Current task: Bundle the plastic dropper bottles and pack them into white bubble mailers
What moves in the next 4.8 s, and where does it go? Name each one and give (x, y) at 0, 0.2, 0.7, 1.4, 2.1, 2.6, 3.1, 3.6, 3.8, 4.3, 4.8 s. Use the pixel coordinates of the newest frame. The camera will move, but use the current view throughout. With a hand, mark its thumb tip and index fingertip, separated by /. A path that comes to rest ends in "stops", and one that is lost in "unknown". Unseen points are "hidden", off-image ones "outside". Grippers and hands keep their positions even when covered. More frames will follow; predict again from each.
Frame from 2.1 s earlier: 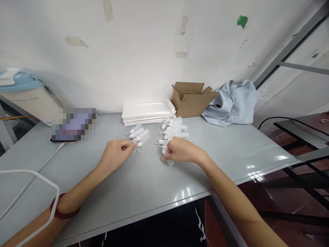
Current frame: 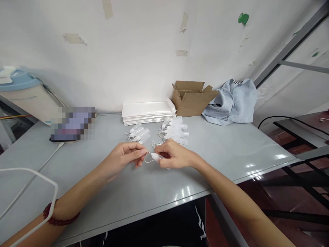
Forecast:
clear dropper bottle with white cap: (160, 160) (160, 159) (160, 159) (160, 159) (160, 158) (160, 158) (158, 158) (157, 158) (157, 154) stops
left hand: (148, 150)/(146, 157) (148, 150)/(147, 156) (148, 150)/(147, 157) (148, 150)/(147, 158) (147, 151)/(146, 158) (147, 150)/(146, 158) (149, 154)/(148, 162) (148, 152)/(146, 161) (143, 145)/(145, 153) (147, 151)/(145, 158) (148, 152)/(147, 157)
right hand: (160, 162)/(168, 158) (161, 161)/(168, 159) (160, 162)/(169, 158) (159, 162)/(168, 158) (158, 162)/(168, 157) (156, 162)/(166, 158) (154, 164)/(166, 161) (153, 164)/(163, 160) (154, 158)/(163, 158) (153, 161)/(163, 160) (153, 160)/(162, 159)

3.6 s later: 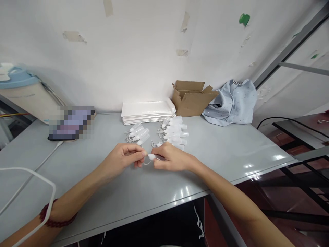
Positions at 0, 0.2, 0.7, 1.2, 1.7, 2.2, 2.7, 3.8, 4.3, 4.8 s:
clear dropper bottle with white cap: (157, 158) (157, 154) (156, 156) (155, 155) (131, 126) (137, 127) stops
clear dropper bottle with white cap: hidden hidden hidden hidden (165, 154) (165, 155) (161, 149) (158, 149) stops
left hand: (148, 152)/(145, 161) (142, 144)/(144, 153) (147, 151)/(145, 158) (147, 151)/(146, 157) (122, 128)/(121, 131) (125, 134)/(125, 132) (138, 140)/(141, 137) (144, 145)/(144, 154) stops
right hand: (153, 164)/(163, 160) (154, 157)/(163, 158) (153, 161)/(162, 160) (152, 160)/(161, 159) (161, 141)/(164, 142) (161, 156)/(167, 155) (157, 151)/(158, 150) (156, 153)/(156, 153) stops

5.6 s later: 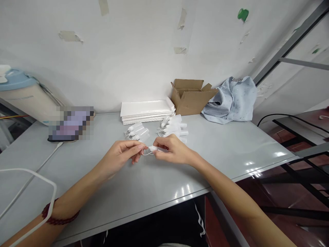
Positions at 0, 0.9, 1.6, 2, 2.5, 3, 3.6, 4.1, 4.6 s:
clear dropper bottle with white cap: (158, 150) (158, 150) (157, 154) (157, 152) (157, 152) (141, 133) hidden hidden hidden
left hand: (144, 145)/(145, 154) (145, 146)/(145, 155) (148, 152)/(146, 163) (148, 150)/(148, 161) (145, 147)/(145, 157) (132, 135)/(131, 139) (123, 132)/(124, 131) (141, 142)/(143, 140) (142, 143)/(143, 148)
right hand: (156, 153)/(157, 153) (155, 153)/(157, 154) (154, 159)/(157, 158) (154, 156)/(157, 156) (155, 156)/(157, 154) (157, 146)/(160, 142) (164, 155)/(164, 153) (157, 151)/(159, 150) (159, 152)/(163, 152)

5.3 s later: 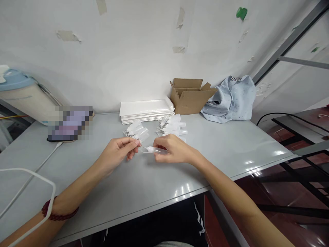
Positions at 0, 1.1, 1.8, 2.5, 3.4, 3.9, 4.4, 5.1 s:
clear dropper bottle with white cap: (156, 150) (155, 149) (153, 145) (152, 147) (152, 145) (151, 147) (151, 145) (149, 148)
right hand: (156, 155)/(160, 153) (155, 155)/(158, 154) (152, 149)/(152, 150) (149, 152)/(146, 149) (148, 151)/(147, 147) (147, 152)/(146, 147) (147, 151)/(146, 144) (146, 153)/(145, 148)

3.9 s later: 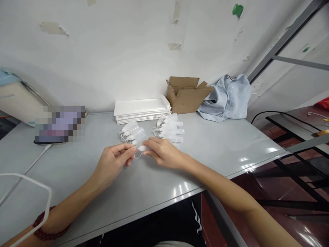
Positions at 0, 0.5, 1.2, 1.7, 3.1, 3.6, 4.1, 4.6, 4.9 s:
clear dropper bottle with white cap: (147, 148) (147, 146) (146, 149) (147, 144) (134, 130) hidden hidden hidden hidden
clear dropper bottle with white cap: hidden hidden hidden hidden (167, 128) (162, 128) (152, 136) (151, 139) (151, 140)
left hand: (137, 147)/(135, 157) (133, 141)/(135, 151) (136, 147)/(134, 155) (129, 138)/(133, 144) (122, 134)/(121, 135) (121, 134)/(121, 134) (138, 146)/(139, 146) (137, 144)/(139, 148) (138, 144)/(138, 150)
right hand: (143, 153)/(142, 148) (143, 152)/(143, 145) (142, 154)/(141, 149) (143, 150)/(142, 143) (164, 132)/(161, 127) (161, 128)/(156, 124) (153, 134)/(148, 133) (151, 137)/(147, 139) (151, 137)/(146, 140)

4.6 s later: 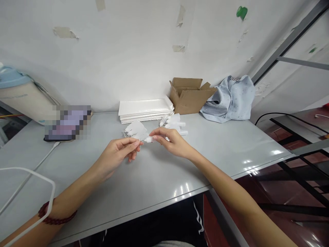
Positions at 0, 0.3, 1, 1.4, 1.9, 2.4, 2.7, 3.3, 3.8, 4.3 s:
clear dropper bottle with white cap: (154, 139) (154, 139) (154, 139) (154, 141) (152, 143) (151, 141) (152, 140) (151, 144) (151, 145) (144, 143)
left hand: (141, 142)/(142, 147) (141, 143)/(141, 149) (141, 144)/(142, 149) (143, 145)/(143, 151) (144, 147)/(142, 155) (141, 144)/(143, 150) (140, 143)/(140, 149) (142, 147)/(140, 154) (145, 151)/(144, 156) (133, 150)/(130, 157)
right hand: (154, 136)/(150, 138) (154, 137)/(149, 139) (154, 136)/(150, 139) (154, 139)/(149, 141) (152, 142)/(148, 144) (152, 140)/(148, 141) (152, 139)/(149, 140) (150, 143)/(147, 145) (149, 147)/(148, 146) (168, 135)/(173, 136)

